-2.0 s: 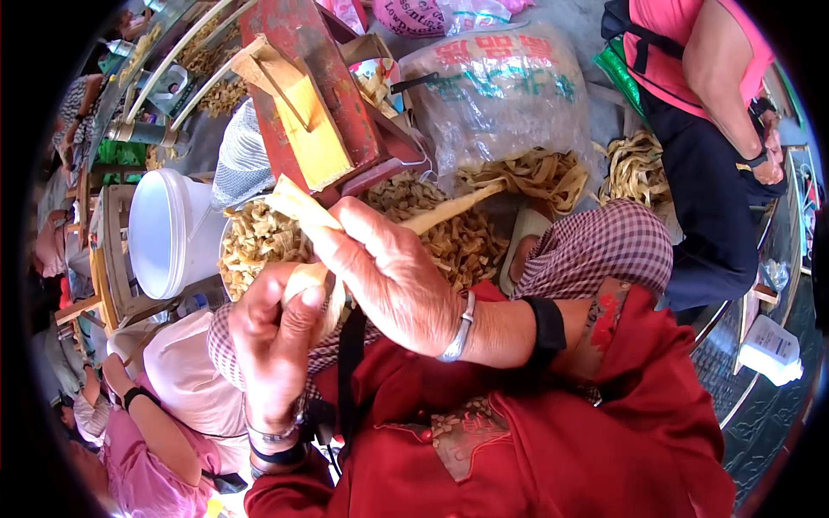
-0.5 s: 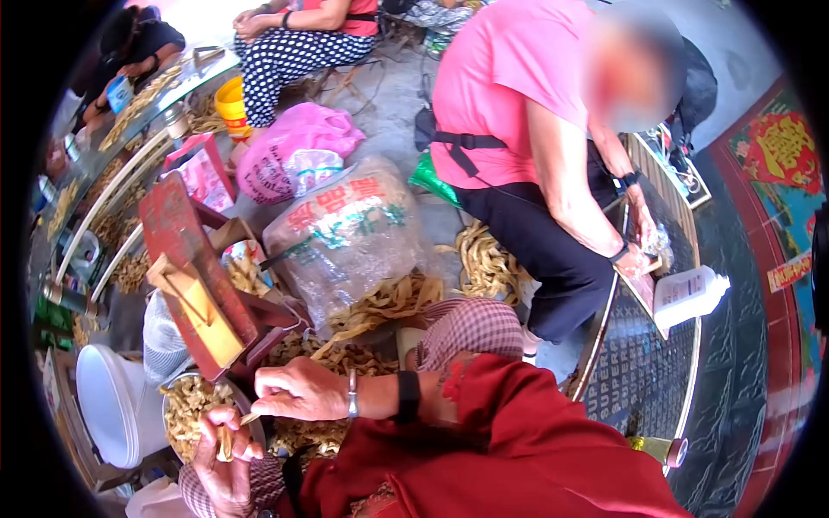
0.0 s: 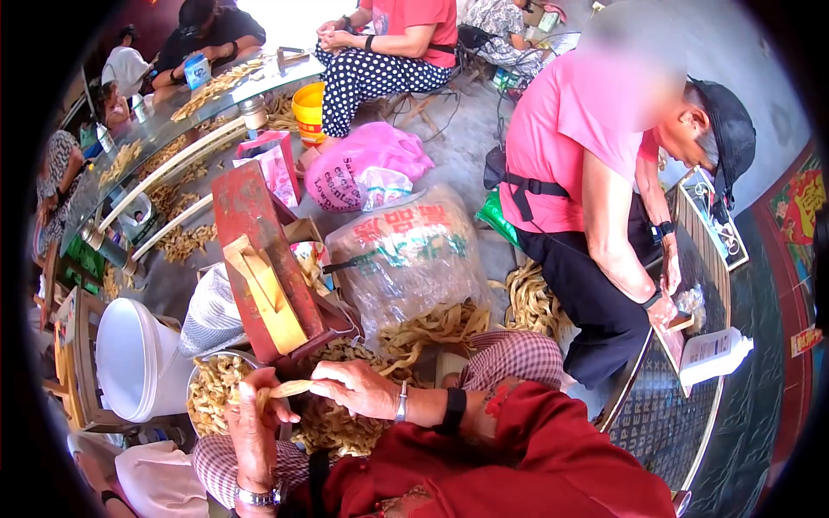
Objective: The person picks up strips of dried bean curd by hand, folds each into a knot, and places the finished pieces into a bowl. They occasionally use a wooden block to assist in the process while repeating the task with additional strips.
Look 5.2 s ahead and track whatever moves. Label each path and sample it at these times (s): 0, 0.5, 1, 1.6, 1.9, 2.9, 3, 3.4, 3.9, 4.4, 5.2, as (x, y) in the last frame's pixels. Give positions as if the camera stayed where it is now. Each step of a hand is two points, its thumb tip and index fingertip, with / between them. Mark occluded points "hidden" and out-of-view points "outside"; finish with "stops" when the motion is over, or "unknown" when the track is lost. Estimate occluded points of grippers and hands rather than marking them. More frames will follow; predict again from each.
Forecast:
long dried bean curd strip: (288, 388) (280, 384) (269, 280) (353, 410) (367, 391) (324, 442) (320, 434) (316, 429) (318, 438) (318, 396) (310, 418)
left hand: (244, 382)/(272, 376) (234, 376)/(236, 379) (236, 276)/(241, 284) (320, 414)/(338, 419) (353, 395)/(368, 411) (307, 435)/(306, 429) (301, 429)/(297, 422) (308, 436)/(304, 397) (287, 414)/(312, 394) (245, 410)/(288, 410) (298, 405)/(301, 411)
right hand: (315, 386)/(322, 385) (318, 381)/(328, 386) (302, 276)/(312, 285) (305, 486)/(304, 477) outside (313, 419)/(325, 427) (304, 413)/(318, 422) (308, 407)/(305, 402) (306, 398)/(299, 365) (348, 341)/(354, 355) (315, 421)/(319, 417)

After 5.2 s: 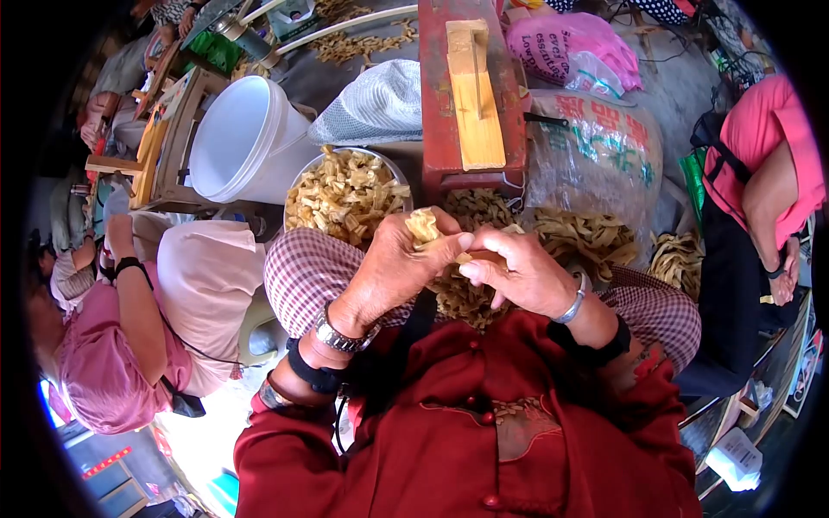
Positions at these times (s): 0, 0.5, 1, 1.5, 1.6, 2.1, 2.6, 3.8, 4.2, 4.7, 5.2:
long dried bean curd strip: (464, 256) (485, 92) (514, 105) (482, 276) (508, 215) (495, 247) (477, 293) (462, 262) (432, 303) (442, 302) (454, 242)
left hand: (466, 233)/(459, 242) (440, 66)/(444, 74) (449, 157)/(431, 177) (495, 213)/(506, 246) (473, 207)/(477, 232) (508, 265)/(486, 252) (479, 289)/(485, 240) (418, 217)/(466, 239) (362, 239)/(409, 256) (421, 280)/(427, 284) (399, 215)/(400, 224)
right hand: (469, 263)/(469, 259) (538, 103)/(548, 127) (528, 132)/(529, 140) (427, 376)/(438, 360) (471, 333)/(471, 311) (496, 254)/(487, 248) (491, 269)/(489, 257) (489, 264)/(484, 262) (463, 321)/(462, 321) (466, 316)/(470, 314) (492, 254)/(501, 265)

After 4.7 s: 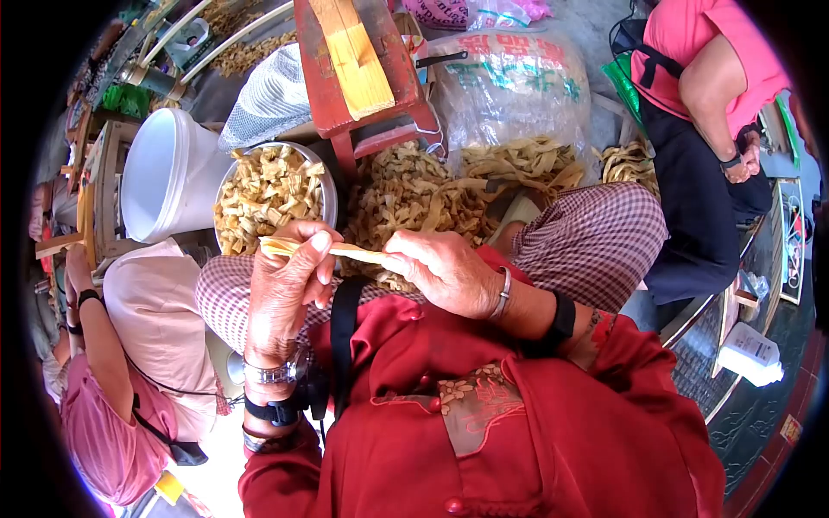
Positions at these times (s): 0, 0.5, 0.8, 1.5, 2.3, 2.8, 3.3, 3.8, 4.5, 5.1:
long dried bean curd strip: (356, 253) (340, 180) (345, 19) (380, 190) (350, 169) (350, 193) (360, 198) (359, 162) (360, 21) (311, 201)
left hand: (323, 233)/(334, 238) (277, 170)/(281, 179) (294, 13)/(300, 23) (376, 206)/(380, 212) (355, 187)/(359, 174) (326, 197)/(337, 147) (313, 167)/(378, 173) (295, 149)/(332, 162) (309, 12)/(312, 23) (341, 160)/(340, 174)
right hand: (388, 262)/(395, 260) (385, 180)/(403, 191) (383, 16)/(401, 25) (332, 249)/(338, 237) (363, 173)/(358, 189) (370, 179)/(372, 172) (376, 194)/(380, 158) (396, 158)/(400, 158) (403, 18)/(424, 29) (342, 193)/(346, 182)

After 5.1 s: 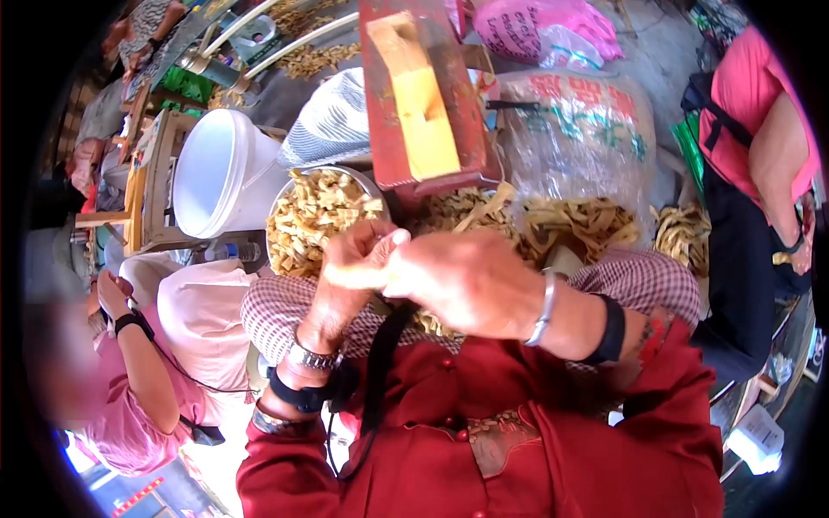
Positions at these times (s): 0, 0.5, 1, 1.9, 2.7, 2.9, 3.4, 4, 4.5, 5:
long dried bean curd strip: (369, 277) (431, 257) (407, 292) (422, 266) (411, 240) (415, 181) (463, 109) (435, 293) (389, 291) (398, 307)
left hand: (402, 233)/(400, 238) (429, 268)/(438, 273) (402, 277)/(392, 265) (341, 251)/(397, 247) (351, 223)/(359, 221) (344, 166)/(353, 167) (361, 96)/(368, 116) (415, 265)/(440, 280) (387, 271)/(399, 276) (401, 305)/(385, 300)
right hand: (401, 286)/(407, 277) (435, 252)/(440, 242) (410, 279)/(414, 265) (452, 253)/(470, 254) (444, 245)/(457, 259) (462, 184)/(472, 197) (481, 115)/(488, 120) (394, 378)/(397, 361) (409, 294)/(411, 281) (404, 291)/(411, 308)

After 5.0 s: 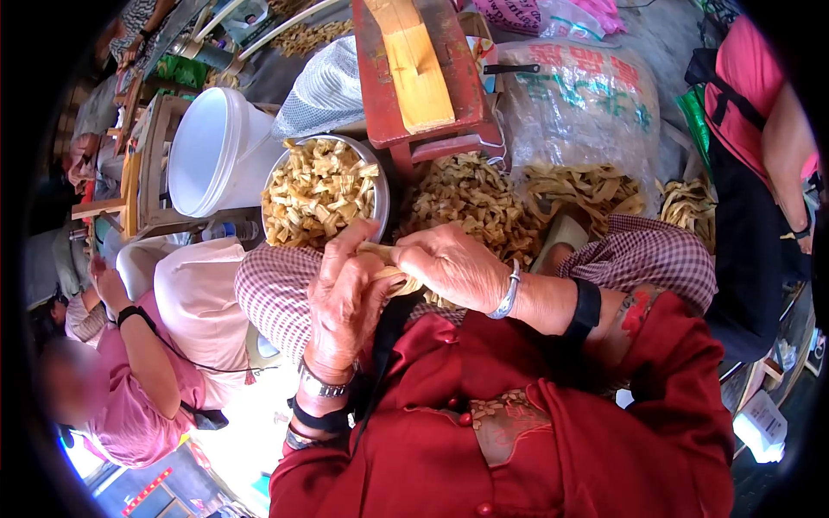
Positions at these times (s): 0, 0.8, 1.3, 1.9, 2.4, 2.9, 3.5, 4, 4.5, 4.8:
long dried bean curd strip: (392, 269) (409, 255) (395, 242) (377, 251) (361, 303) (418, 314) (392, 316) (404, 257) (374, 259) (379, 265)
left hand: (396, 267)/(378, 261) (391, 248)/(416, 224) (301, 221)/(354, 214) (331, 248)/(340, 240) (292, 278)/(299, 274) (384, 291)/(416, 307) (383, 354)/(414, 310) (389, 274)/(399, 276) (361, 220)/(373, 240) (381, 229)/(395, 252)
right hand: (399, 251)/(407, 271) (411, 242)/(410, 212) (430, 237)/(442, 231) (428, 252)/(434, 243) (416, 313)/(435, 309) (407, 352)/(419, 347) (396, 293)/(367, 246) (413, 267)/(409, 243) (394, 293)/(379, 278) (386, 295)/(368, 293)

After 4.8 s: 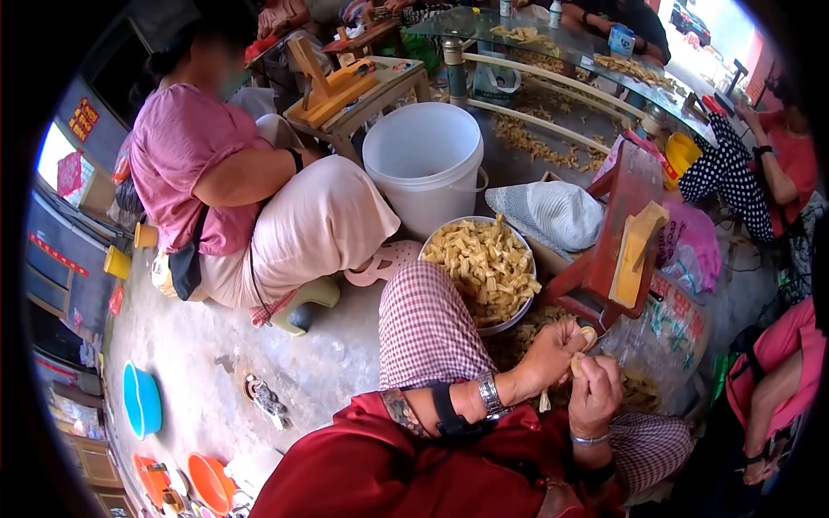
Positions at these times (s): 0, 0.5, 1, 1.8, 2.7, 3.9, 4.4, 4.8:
long dried bean curd strip: (582, 347) (582, 344) (587, 360) (582, 375) (590, 367) (590, 371) (604, 356) (628, 321)
left hand: (590, 331)/(582, 347) (574, 349)/(581, 338) (586, 359)/(588, 356) (590, 368)/(581, 364) (572, 368)/(570, 365) (579, 368)/(577, 369) (587, 351)/(586, 352) (616, 312)/(613, 311)
right hand: (580, 363)/(583, 356) (587, 357)/(585, 345) (602, 368)/(603, 353) (598, 370)/(590, 366) (624, 362)/(607, 355) (603, 368)/(606, 366) (641, 347)/(614, 352) (643, 319)/(644, 320)

